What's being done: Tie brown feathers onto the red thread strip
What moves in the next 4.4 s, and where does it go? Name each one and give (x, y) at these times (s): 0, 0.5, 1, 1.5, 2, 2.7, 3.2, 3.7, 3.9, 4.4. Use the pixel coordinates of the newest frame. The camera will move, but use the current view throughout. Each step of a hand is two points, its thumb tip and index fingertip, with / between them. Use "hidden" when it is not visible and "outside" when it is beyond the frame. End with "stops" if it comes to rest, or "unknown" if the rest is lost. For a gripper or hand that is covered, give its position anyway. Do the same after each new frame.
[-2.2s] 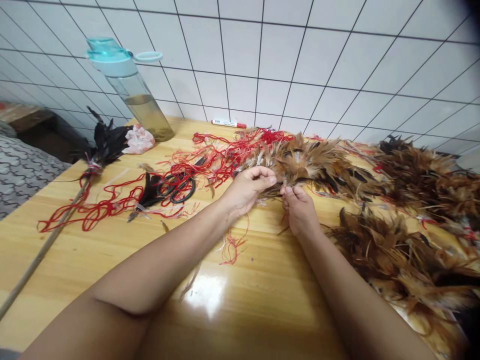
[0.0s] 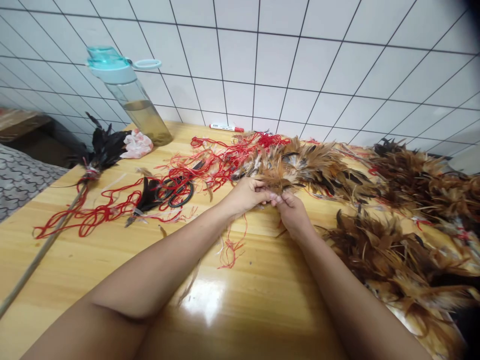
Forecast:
small brown feather bunch: (277, 185) (270, 186) (287, 199) (263, 180) (268, 184) (276, 190) (283, 197) (265, 181) stops
left hand: (282, 197)/(278, 194) (278, 202)/(276, 193) (278, 208)/(282, 210) (277, 189)/(277, 178) (279, 201)/(278, 194) (297, 203)/(288, 200) (297, 212)/(293, 205) (280, 196)/(279, 180) (276, 201)/(280, 183) (273, 207)/(278, 191)
right hand: (273, 196)/(274, 206) (266, 200)/(266, 210) (295, 183)/(291, 189) (275, 192)/(273, 192) (268, 198)/(267, 206) (314, 177)/(288, 180) (306, 176)/(282, 191) (271, 198)/(271, 198) (271, 199)/(272, 202) (267, 198)/(271, 203)

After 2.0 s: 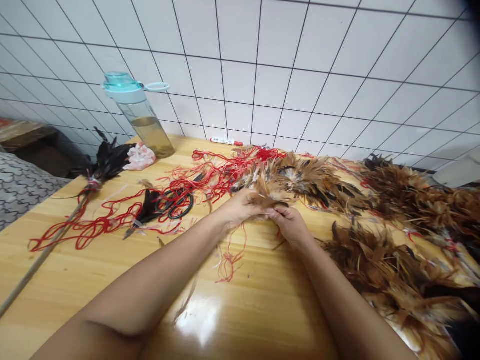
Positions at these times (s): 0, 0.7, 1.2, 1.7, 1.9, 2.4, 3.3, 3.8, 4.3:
small brown feather bunch: (266, 197) (274, 203) (280, 210) (263, 194) (263, 193) (260, 195) (240, 191) (251, 190) (258, 185)
left hand: (277, 213)/(275, 206) (293, 216)/(285, 213) (294, 225)/(290, 218) (277, 209)/(276, 194) (274, 214)/(277, 196) (270, 220)/(275, 204) (222, 210)/(223, 209) (226, 229)/(223, 230) (223, 211)/(221, 216)
right hand: (265, 211)/(265, 218) (308, 190)/(285, 193) (302, 190)/(279, 203) (269, 211)/(269, 211) (269, 212)/(270, 214) (265, 211)/(269, 216) (237, 201)/(252, 204) (247, 199)/(255, 206) (252, 195)/(259, 204)

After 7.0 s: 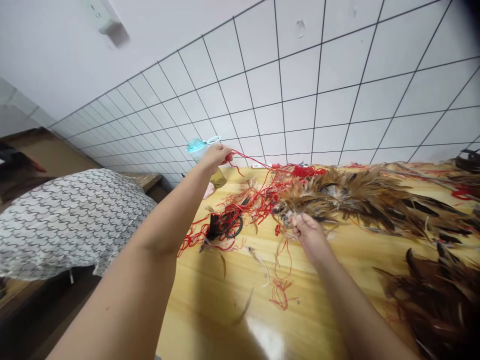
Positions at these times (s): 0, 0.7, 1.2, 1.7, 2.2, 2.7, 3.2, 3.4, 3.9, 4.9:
left hand: (231, 151)/(231, 154) (253, 180)/(247, 181) (254, 173)/(252, 177) (289, 207)/(285, 210) (285, 208)/(281, 211) (284, 208)/(280, 207) (252, 191)/(253, 189) (252, 180)/(254, 178) (273, 174)/(275, 169) (248, 157)/(246, 156)
right hand: (295, 214)/(295, 224) (296, 215)/(296, 224) (295, 214)/(297, 224) (295, 221)/(302, 228) (302, 217)/(308, 222) (303, 218)/(309, 224) (301, 219)/(306, 224) (300, 217)/(303, 222) (299, 216)/(301, 222) (301, 216)/(303, 220)

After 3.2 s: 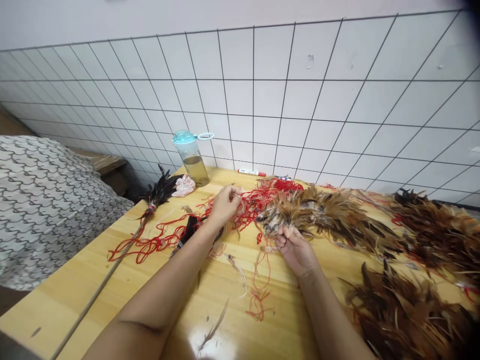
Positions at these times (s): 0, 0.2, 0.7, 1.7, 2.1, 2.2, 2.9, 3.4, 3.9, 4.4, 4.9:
tangled red thread: (252, 203) (252, 203) (252, 203) (251, 203) (252, 203) (255, 201) (255, 201) (255, 201) (263, 200) (262, 189) (243, 187)
left hand: (239, 197)/(240, 195) (240, 185)/(242, 184) (258, 182)/(261, 177) (241, 162)/(239, 160) (238, 165)/(234, 167) (241, 169)/(239, 170) (260, 173)/(260, 176) (247, 181)/(247, 183) (275, 183)/(279, 177) (260, 142)/(260, 142) (218, 100)/(218, 98)

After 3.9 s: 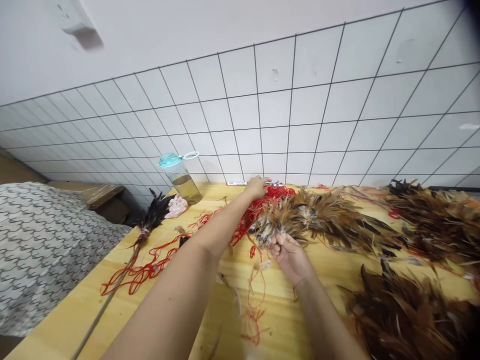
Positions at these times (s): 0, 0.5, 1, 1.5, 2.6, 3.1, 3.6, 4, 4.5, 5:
small brown feather bunch: (279, 228) (277, 228) (278, 230) (278, 228) (272, 227) (274, 227) (277, 231) (275, 231) (274, 232) (268, 232)
tangled red thread: (253, 210) (246, 201) (220, 204) (230, 216) (234, 218) (221, 217) (219, 223) (214, 228) (207, 233) (203, 233)
left hand: (266, 191)/(269, 184) (242, 153)/(243, 153) (193, 122)/(193, 120) (216, 169)/(217, 165) (252, 204)/(255, 203) (235, 178)/(234, 183) (192, 169)/(187, 170) (181, 170)/(178, 175) (180, 174)/(173, 179) (173, 215)/(169, 223)

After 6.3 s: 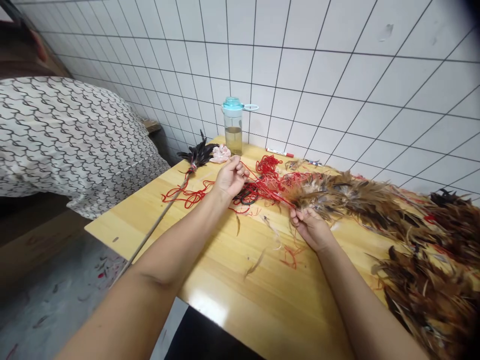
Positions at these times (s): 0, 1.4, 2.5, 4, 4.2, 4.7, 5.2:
tangled red thread: (266, 182) (270, 183) stops
left hand: (244, 155)/(237, 163) (242, 185)/(241, 187) (242, 173)/(242, 173) (286, 214)/(285, 218) (284, 215)/(282, 219) (277, 211)/(276, 215) (297, 218)/(295, 218)
right hand: (297, 213)/(302, 218) (304, 208)/(308, 215) (302, 208)/(305, 212) (297, 203)/(297, 215) (307, 207)/(304, 212) (308, 204)/(310, 214) (308, 202)/(308, 212)

